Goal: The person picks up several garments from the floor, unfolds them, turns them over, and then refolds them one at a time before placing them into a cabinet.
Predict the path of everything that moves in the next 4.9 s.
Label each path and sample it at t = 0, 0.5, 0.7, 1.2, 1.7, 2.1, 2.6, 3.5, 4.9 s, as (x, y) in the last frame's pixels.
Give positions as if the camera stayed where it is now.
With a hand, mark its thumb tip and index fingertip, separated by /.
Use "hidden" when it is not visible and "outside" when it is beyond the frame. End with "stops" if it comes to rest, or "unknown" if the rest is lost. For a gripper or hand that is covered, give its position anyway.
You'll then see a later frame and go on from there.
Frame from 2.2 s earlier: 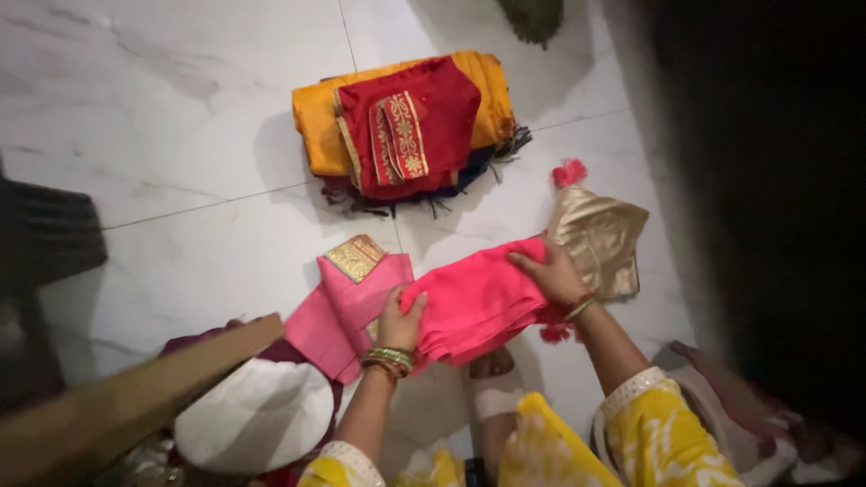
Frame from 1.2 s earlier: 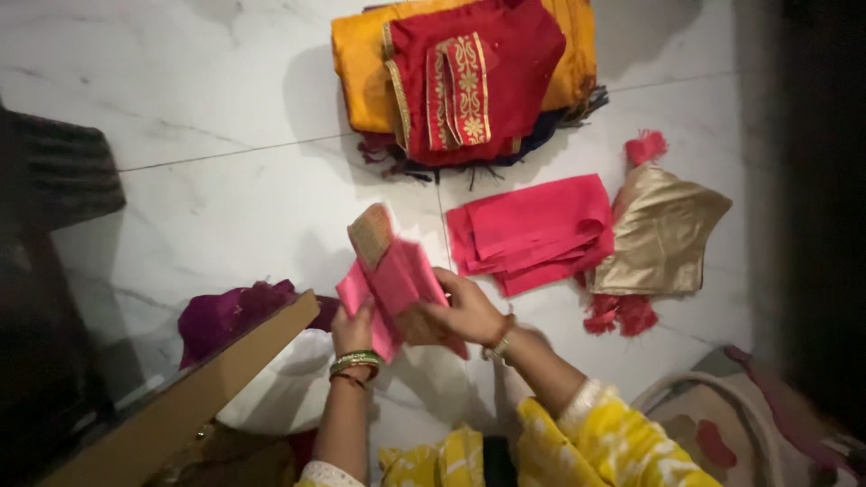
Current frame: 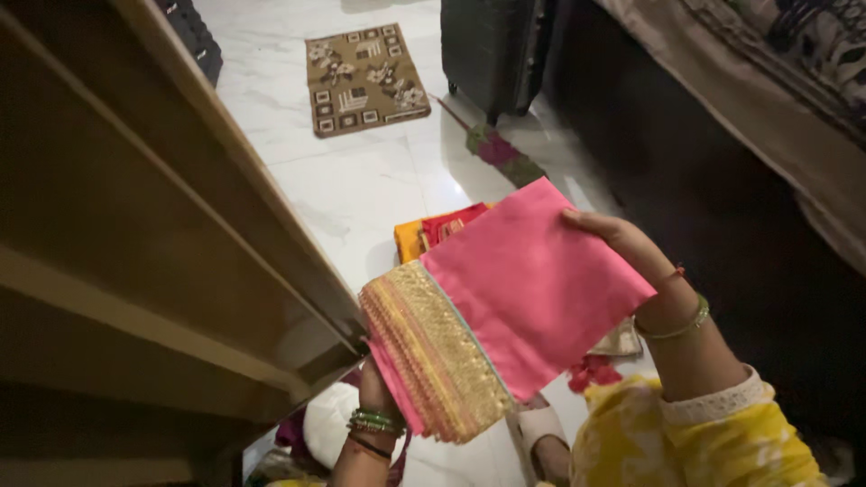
pink cloth with gold border: (501, 304) (461, 311) (442, 323) (430, 302) (458, 269) (508, 302) (513, 300) (494, 324) (494, 324)
white oval pillow: (336, 422) (336, 422) (336, 422) (336, 422) (336, 422) (336, 422) (336, 422) (372, 427) (519, 306)
maroon cloth with gold stripes: (377, 381) (377, 381) (377, 381) (377, 381) (377, 381) (377, 381) (377, 381) (377, 381) (379, 414)
left hand: (372, 333)/(406, 318) (392, 336)/(406, 320) (391, 325)/(421, 315) (376, 310)/(390, 297) (403, 300)/(402, 273) (471, 341)/(469, 328) (509, 360)/(485, 352) (365, 451)/(319, 460) (382, 435)/(342, 432)
right hand: (566, 209)/(541, 222) (503, 258)/(499, 252) (421, 354)/(421, 327) (468, 266)/(465, 238) (498, 257)/(533, 184) (532, 306)/(557, 272) (546, 311)/(555, 284) (418, 476)/(391, 445) (452, 417)/(462, 387)

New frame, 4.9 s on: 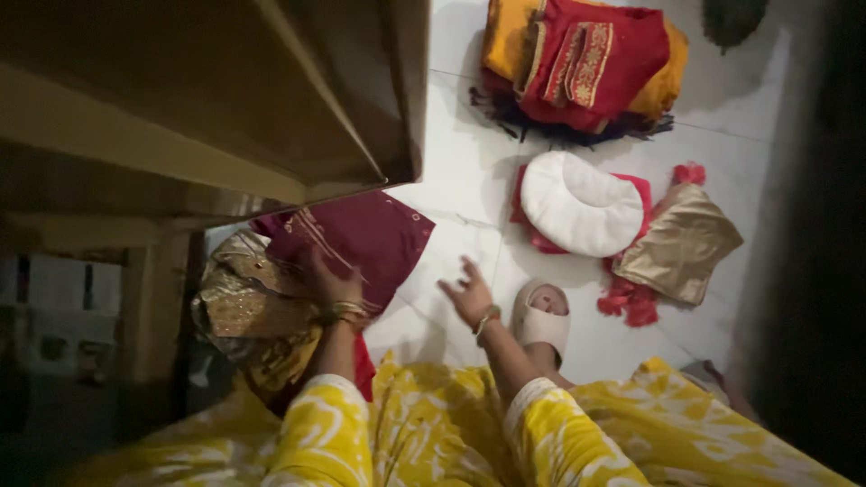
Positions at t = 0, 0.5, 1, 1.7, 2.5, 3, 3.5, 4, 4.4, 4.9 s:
coral red folded cloth: (633, 196) (633, 196) (633, 196) (633, 196) (633, 196) (606, 164) (723, 168) (526, 136) (544, 114) (584, 122)
white oval pillow: (582, 203) (582, 203) (582, 203) (582, 203) (582, 203) (562, 190) (652, 181) (480, 177) (482, 145) (524, 143)
maroon cloth with gold stripes: (363, 243) (398, 247) (455, 272) (527, 236) (479, 179) (479, 179) (479, 179) (479, 179) (470, 130) (476, 138)
left hand: (358, 266)/(316, 245) (374, 253)/(328, 235) (424, 249)/(430, 246) (441, 223)/(449, 220) (459, 209)/(440, 192) (543, 213)/(542, 235) (601, 215)/(610, 216) (460, 221)/(457, 221) (451, 215)/(426, 218) (500, 224)/(483, 222)
right hand: (439, 284)/(464, 257) (398, 304)/(413, 273) (502, 270)/(477, 264) (582, 206)/(575, 188) (572, 185)/(598, 160) (586, 190)/(612, 186) (681, 200)/(687, 178) (521, 197)/(530, 176) (502, 191)/(506, 159) (528, 216)/(536, 186)

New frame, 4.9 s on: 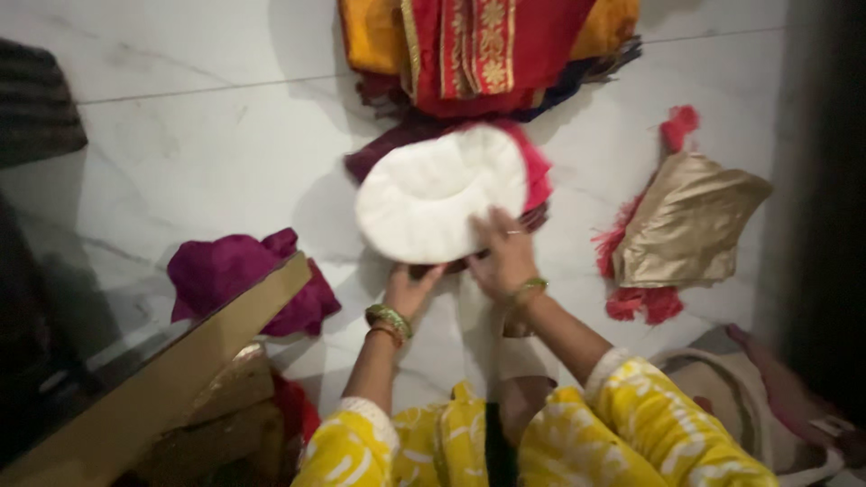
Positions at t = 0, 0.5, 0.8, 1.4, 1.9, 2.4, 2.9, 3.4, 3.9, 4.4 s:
coral red folded cloth: (533, 173) (537, 150) (537, 150) (537, 150) (537, 150) (537, 150) (537, 150) hidden hidden hidden
white oval pillow: (441, 193) (455, 178) stops
purple satin blouse: (246, 277) (246, 277) (246, 277) (240, 261) (382, 291) (423, 354) (460, 194) (468, 226) stops
gold sequined blouse: (223, 399) (223, 399) (223, 399) (223, 399) (223, 399) (223, 399) (223, 399) (223, 399) (143, 390) (314, 324)
mustard yellow garment: hidden hidden hidden hidden hidden hidden hidden hidden (236, 412) (404, 319)
red blouse with floral trim: (294, 413) (294, 413) (294, 413) (294, 413) (294, 413) (294, 413) (294, 413) (294, 413) (275, 437) (377, 366)
left hand: (438, 268)/(420, 254) (405, 273)/(370, 238) (366, 222)/(346, 187) (299, 288)/(281, 279) (352, 282)/(305, 265) (396, 372)/(407, 343) (416, 214)/(401, 197) (257, 355)/(216, 348) (185, 399)/(209, 377) (346, 322)/(334, 305)
right hand: (475, 256)/(481, 216) (467, 319)/(478, 265) (468, 331)/(463, 304) (453, 340)/(447, 309) (439, 323)/(453, 276) (445, 323)/(447, 296) (522, 195)/(540, 141) (423, 375)/(385, 318) outside/(402, 480) (375, 415)/(409, 366)

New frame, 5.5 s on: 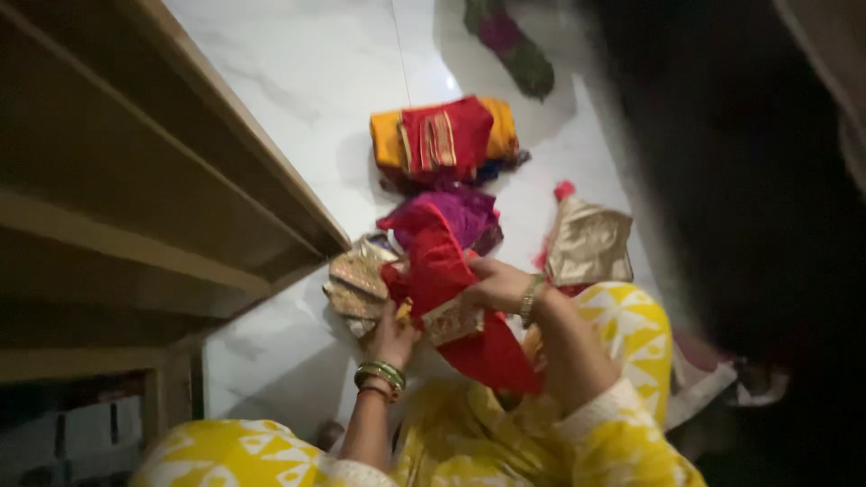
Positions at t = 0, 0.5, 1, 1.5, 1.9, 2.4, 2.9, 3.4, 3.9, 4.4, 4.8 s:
red blouse with floral trim: (457, 304) (429, 235) (425, 189) (407, 209) (414, 236) (393, 229) (388, 210) (383, 215) (395, 225) (385, 203) (436, 271)
left hand: (415, 322)/(390, 301) (341, 261)/(393, 229) (395, 261)/(357, 197) (293, 233)/(331, 168) (348, 214)/(382, 217) (331, 217)/(365, 228) (323, 221)/(347, 232) (294, 206)/(353, 214) (283, 202)/(326, 180) (320, 194)/(327, 162) (429, 247)/(405, 181)
right hand: (465, 297)/(452, 272) (506, 235)/(474, 210) (457, 225)/(449, 192) (458, 205)/(443, 173) (367, 333)/(332, 310) (359, 350)/(333, 340) (341, 347)/(339, 335) (344, 354)/(338, 338) (516, 303)/(506, 305) (534, 254)/(530, 218) (392, 261)/(391, 196)

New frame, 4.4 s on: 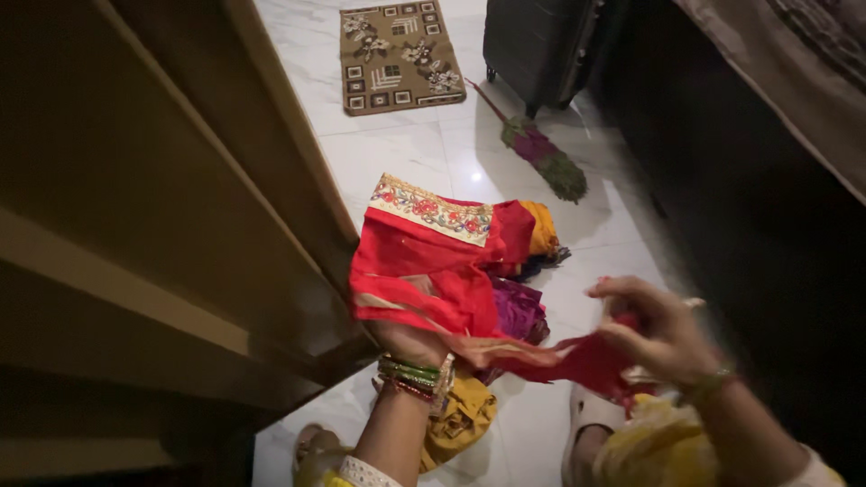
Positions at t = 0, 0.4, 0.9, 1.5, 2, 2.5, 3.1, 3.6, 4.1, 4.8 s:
red blouse with floral trim: (440, 284) (492, 349) (508, 299) (517, 355) (510, 345) (519, 306) (500, 308) (509, 310) (495, 319) (467, 288)
left hand: (418, 284)/(416, 256) (507, 328)/(486, 271) (459, 309)/(463, 300) (500, 356)/(504, 304) (475, 316)/(486, 299) (454, 286)/(435, 284) (434, 276)/(438, 290) (436, 274)/(420, 289) (485, 286)/(481, 245) (454, 266)/(445, 254)
right hand: (605, 334)/(597, 301) (480, 342)/(476, 284) (535, 270)/(523, 253) (513, 337)/(494, 328) (520, 322)/(505, 293) (632, 311)/(614, 298) (587, 254)/(593, 260) (556, 253)/(553, 257) (484, 279)/(477, 275) (530, 301)/(526, 275)

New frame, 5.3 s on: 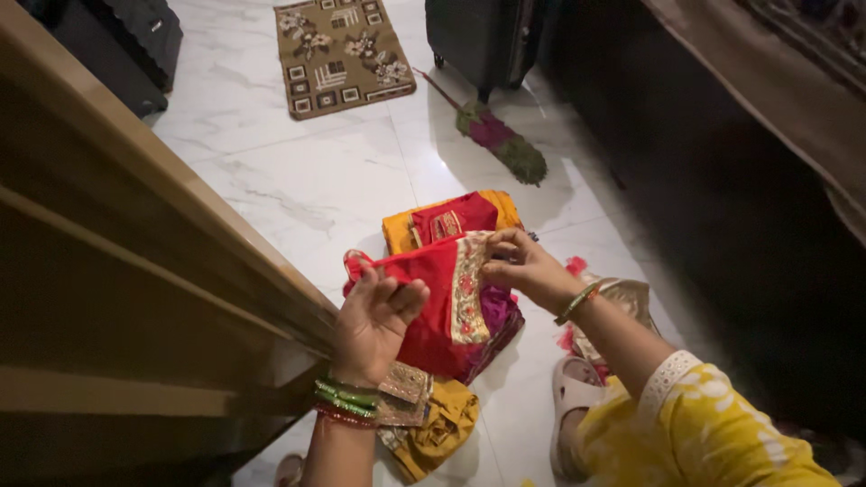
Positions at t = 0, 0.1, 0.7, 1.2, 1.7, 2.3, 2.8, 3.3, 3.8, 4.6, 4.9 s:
red blouse with floral trim: (436, 304) (439, 307) (449, 279) (456, 280) (467, 269) (437, 284) (413, 255) (423, 262) (434, 259) (427, 317) (428, 318)
left hand: (364, 272)/(380, 281) (354, 275)/(375, 288) (486, 321)/(429, 274) (486, 319)/(461, 267) (350, 278)/(367, 289) (414, 264)/(426, 252) (405, 272)/(434, 256) (420, 283)/(432, 258) (391, 282)/(436, 282) (344, 285)/(371, 263) (341, 284)/(358, 254)
right hand: (488, 268)/(487, 244) (481, 269)/(487, 234) (456, 280)/(448, 269) (471, 258)/(453, 258) (564, 188)/(559, 191) (434, 273)/(422, 264) (432, 275)/(421, 257) (453, 274)/(445, 259) (443, 313)/(435, 271) (522, 273)/(459, 281) (496, 320)/(465, 278)

